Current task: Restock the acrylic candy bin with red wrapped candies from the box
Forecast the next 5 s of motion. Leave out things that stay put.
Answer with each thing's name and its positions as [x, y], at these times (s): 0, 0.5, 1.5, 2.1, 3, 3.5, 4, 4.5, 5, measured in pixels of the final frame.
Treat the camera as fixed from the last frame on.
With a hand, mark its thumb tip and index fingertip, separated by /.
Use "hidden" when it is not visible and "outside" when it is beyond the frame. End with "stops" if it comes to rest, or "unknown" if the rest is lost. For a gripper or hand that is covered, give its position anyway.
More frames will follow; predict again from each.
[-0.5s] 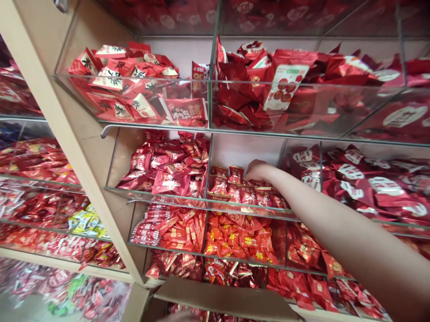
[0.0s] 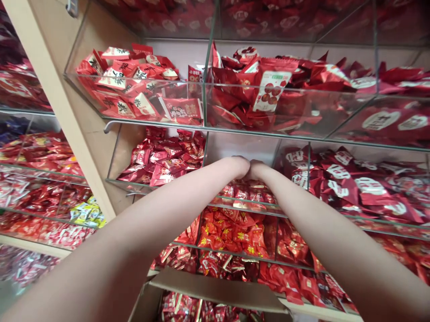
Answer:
red and gold wrapped candy: hidden hidden hidden hidden hidden hidden [215, 310] [237, 297] [243, 273]
right hand: [244, 182]/[246, 180] [247, 185]/[245, 182] [242, 181]/[244, 180] [239, 197]/[242, 192] unknown

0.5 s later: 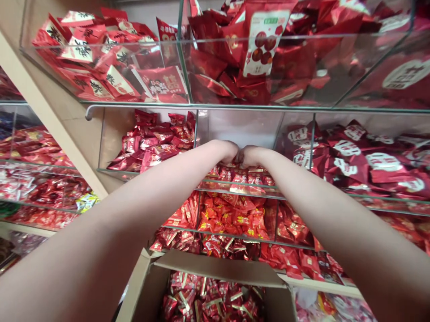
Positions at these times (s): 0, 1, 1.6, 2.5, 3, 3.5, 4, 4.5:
red and gold wrapped candy: hidden hidden hidden hidden hidden [210, 289] [229, 278] [236, 255]
left hand: [226, 168]/[233, 161] [223, 168]/[228, 159] [221, 184]/[234, 169] unknown
right hand: [243, 170]/[242, 166] [239, 166]/[241, 165] [235, 182]/[239, 176] unknown

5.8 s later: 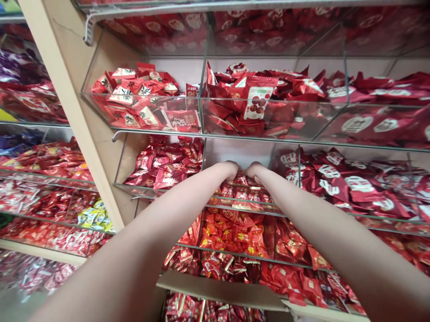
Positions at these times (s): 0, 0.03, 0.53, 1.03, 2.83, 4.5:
left hand: [237, 181]/[232, 178] [237, 181]/[232, 178] [235, 181]/[232, 177] [236, 182]/[233, 179] [233, 173]/[230, 170] [232, 184]/[230, 181]

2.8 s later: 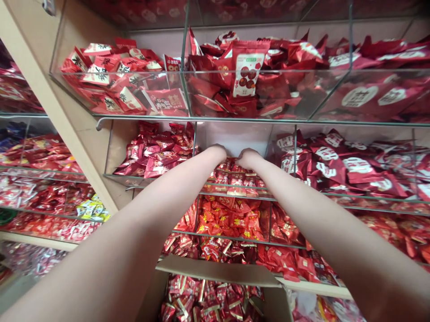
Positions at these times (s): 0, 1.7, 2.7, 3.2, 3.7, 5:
red and gold wrapped candy: hidden hidden hidden hidden [225, 300] [220, 252]
left hand: [228, 161]/[225, 158] [226, 172]/[224, 169] unknown

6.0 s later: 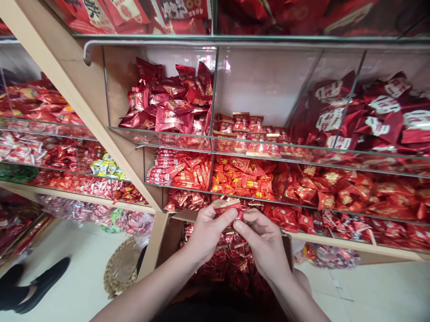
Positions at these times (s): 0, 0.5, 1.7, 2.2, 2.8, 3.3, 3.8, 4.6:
red and gold wrapped candy: [230, 209] [230, 210] [270, 121] [268, 124] [266, 123] [266, 122] [266, 119] [282, 165]
left hand: [237, 211]/[238, 206] [240, 221]/[236, 206] [257, 129]/[257, 124] [261, 134]/[258, 127] [260, 133]/[260, 121] [262, 133]/[260, 123] [265, 122]/[262, 116] [287, 175]/[270, 146]
right hand: [238, 226]/[240, 222] [241, 221]/[241, 219] [274, 122]/[276, 118] [271, 127]/[276, 123] [270, 126]/[275, 120] [271, 126]/[271, 122] unknown

